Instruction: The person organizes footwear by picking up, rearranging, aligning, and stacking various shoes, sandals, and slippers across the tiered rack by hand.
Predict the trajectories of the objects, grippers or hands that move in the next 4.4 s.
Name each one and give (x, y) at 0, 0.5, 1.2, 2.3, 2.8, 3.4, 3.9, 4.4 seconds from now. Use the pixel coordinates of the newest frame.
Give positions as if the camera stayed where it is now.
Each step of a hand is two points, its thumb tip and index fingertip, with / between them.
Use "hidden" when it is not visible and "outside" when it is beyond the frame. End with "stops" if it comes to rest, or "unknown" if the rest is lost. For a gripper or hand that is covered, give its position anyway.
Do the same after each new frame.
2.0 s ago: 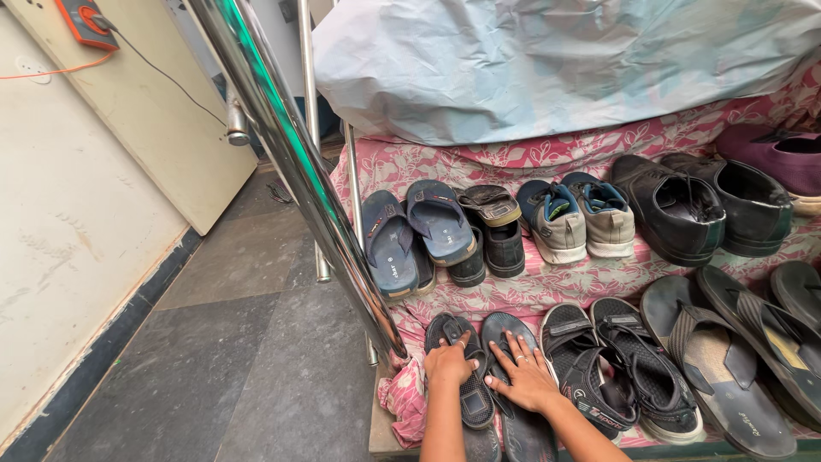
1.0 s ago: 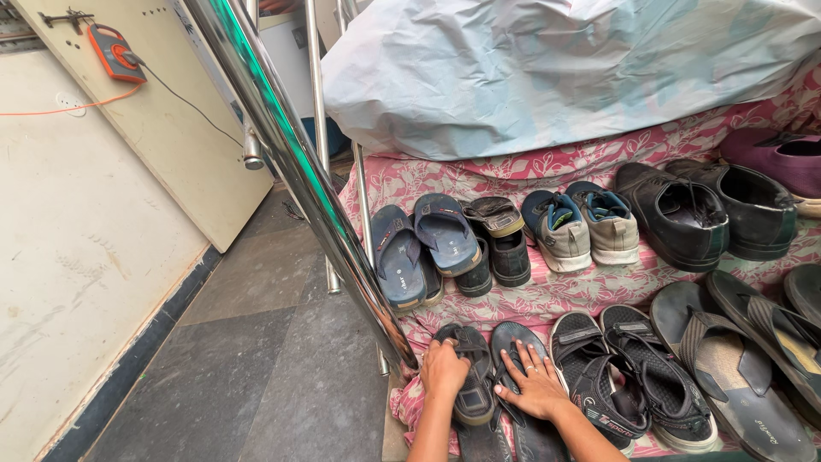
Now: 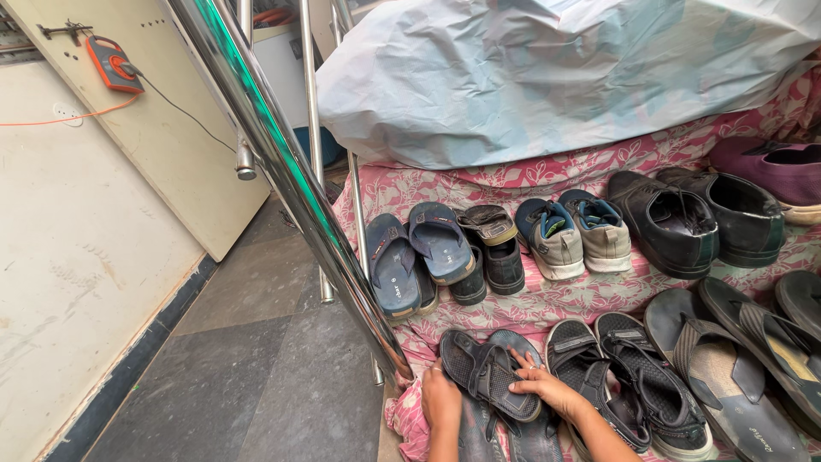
small dark strapped sandal: (490, 375) (492, 366) (494, 365) (495, 362) (494, 361) (495, 361) (501, 348) (501, 281)
left hand: (446, 382)/(437, 360) (467, 399)/(435, 359) (466, 396)/(458, 384) (469, 389)/(466, 384) (470, 389)/(469, 386) (468, 385)/(467, 384) (471, 375)/(478, 364) (468, 380)/(480, 364)
right hand: (513, 388)/(504, 389) (518, 375)/(511, 361) (520, 377)/(507, 367) (521, 376)/(509, 368) (522, 376)/(510, 368) (524, 376)/(512, 366) (531, 367)/(519, 360) (529, 312)/(506, 306)

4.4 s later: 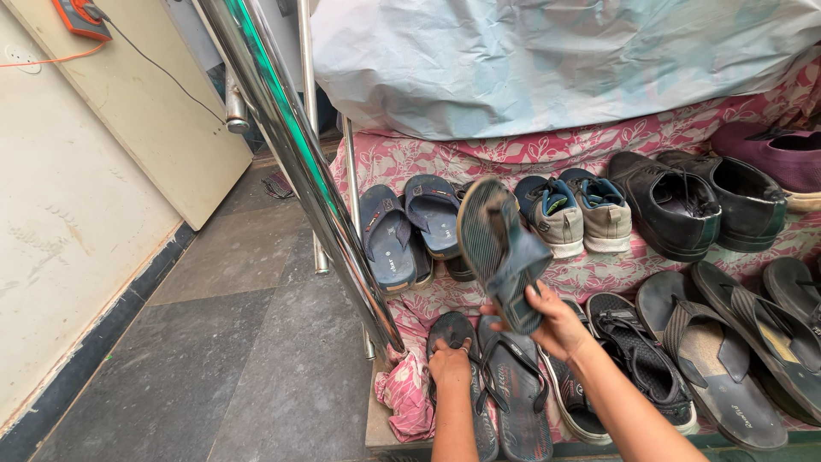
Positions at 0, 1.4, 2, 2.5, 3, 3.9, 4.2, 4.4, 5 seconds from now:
small dark strapped sandal: (504, 255) (510, 191) (491, 190) stops
right hand: (532, 288)/(507, 281) (518, 203)/(511, 202) (504, 181)/(513, 191) (491, 197)/(514, 178) (467, 225)/(482, 199) (481, 225)/(486, 190) (481, 222)/(495, 186) (480, 224)/(494, 183) (486, 330)/(498, 293)

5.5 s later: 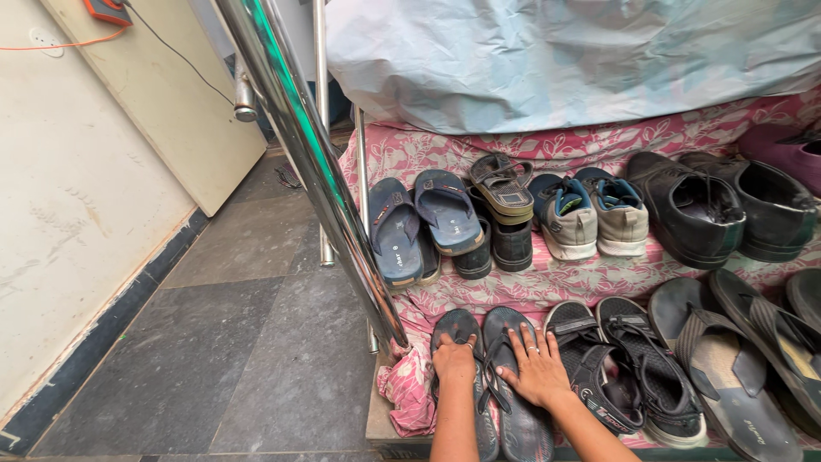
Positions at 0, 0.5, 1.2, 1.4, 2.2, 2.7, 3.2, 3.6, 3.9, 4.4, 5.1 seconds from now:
black flip-flop with red print: (466, 386) (466, 386) (466, 386) (468, 385) (464, 382) (465, 379) (456, 365) (482, 347) (505, 356) (569, 274) (633, 213)
left hand: (463, 350)/(473, 335) (462, 361)/(466, 341) (472, 378)/(432, 360) (470, 379)/(427, 362) (454, 377)/(431, 350) (452, 383)/(429, 353) (436, 353)/(423, 329) (458, 338)/(453, 311) (484, 343)/(483, 312) (538, 272)/(521, 249) (514, 278)/(503, 259)
right hand: (497, 369)/(513, 328) (496, 378)/(515, 330) (497, 377)/(515, 330) (497, 376)/(515, 329) (495, 376)/(514, 330) (497, 375)/(514, 330) (497, 374)/(502, 334) (504, 376)/(509, 342) (515, 402)/(498, 377) (640, 313)/(592, 300) (664, 242)/(650, 225)

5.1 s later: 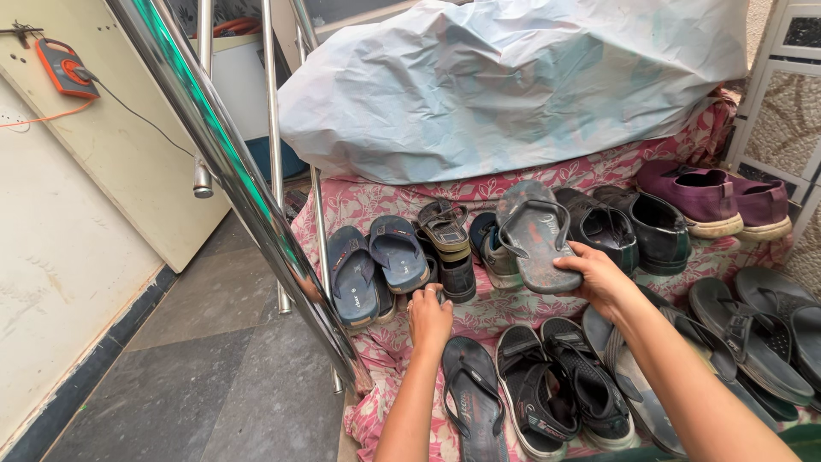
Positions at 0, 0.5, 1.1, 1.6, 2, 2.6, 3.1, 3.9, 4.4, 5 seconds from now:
black flip-flop with red print: (538, 237) (500, 231) (483, 223) (476, 226) (481, 228) (477, 228) (473, 226) (472, 226) (469, 226) (467, 233)
left hand: (449, 304)/(438, 287) (438, 279)/(428, 254) (428, 287)/(416, 245) (426, 290)/(419, 248) (427, 292)/(420, 249) (424, 280)/(422, 253) (428, 284)/(422, 252) stops
right hand: (560, 261)/(552, 246) (516, 233)/(513, 238) (510, 216)/(508, 214) (476, 281)/(479, 228) (497, 268)/(485, 243) (498, 278)/(485, 243) (500, 277)/(486, 242) (500, 279)/(487, 243) (500, 279)/(487, 243) (481, 273)/(476, 253)

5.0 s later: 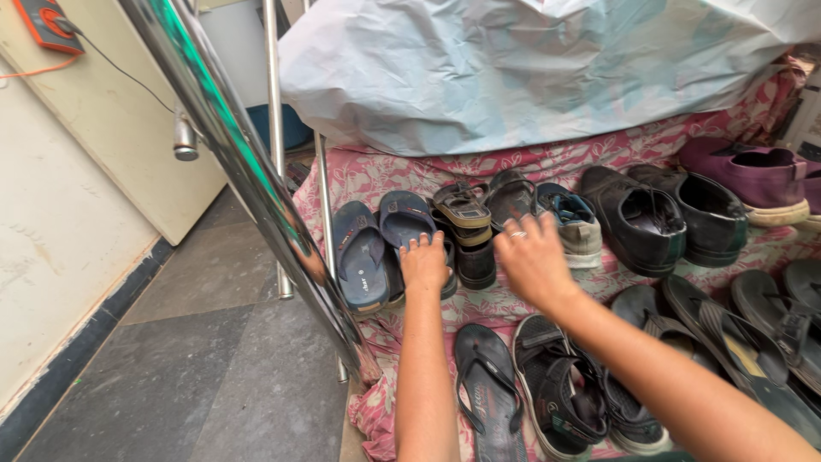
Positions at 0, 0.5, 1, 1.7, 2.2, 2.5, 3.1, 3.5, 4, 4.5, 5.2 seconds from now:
black flip-flop with red print: (489, 393) (489, 393) (489, 395) (478, 394) (570, 361) (604, 285) (543, 198) (522, 191) (520, 194) (513, 194) (510, 196)
right hand: (511, 261)/(507, 238) (471, 456)/(491, 394) (486, 447)/(506, 391) (492, 430)/(507, 365) (615, 338)/(589, 335) (678, 270)/(638, 265) (583, 194)/(576, 197) (554, 189)/(558, 185) (543, 201)/(552, 187) (513, 217)/(529, 171) (507, 242)/(501, 207)

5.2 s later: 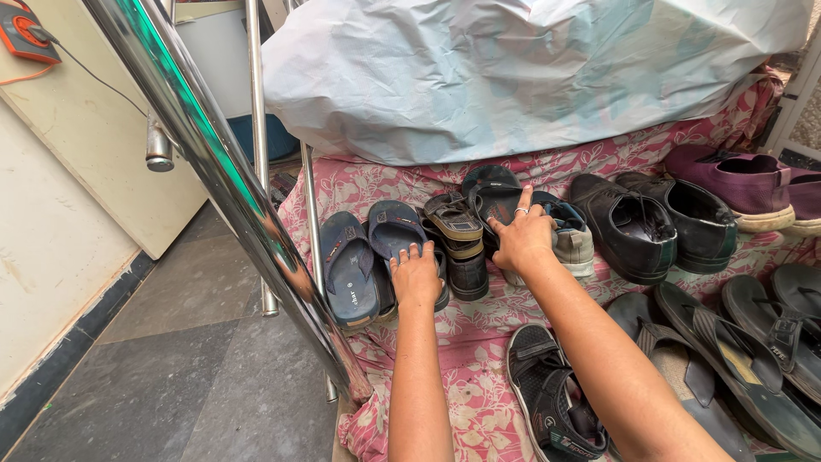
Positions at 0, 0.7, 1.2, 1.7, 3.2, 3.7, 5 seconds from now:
left hand: (439, 283)/(428, 242) (435, 258)/(441, 214) (472, 266)/(444, 234) (486, 256)/(441, 221) (473, 269)/(435, 232) stops

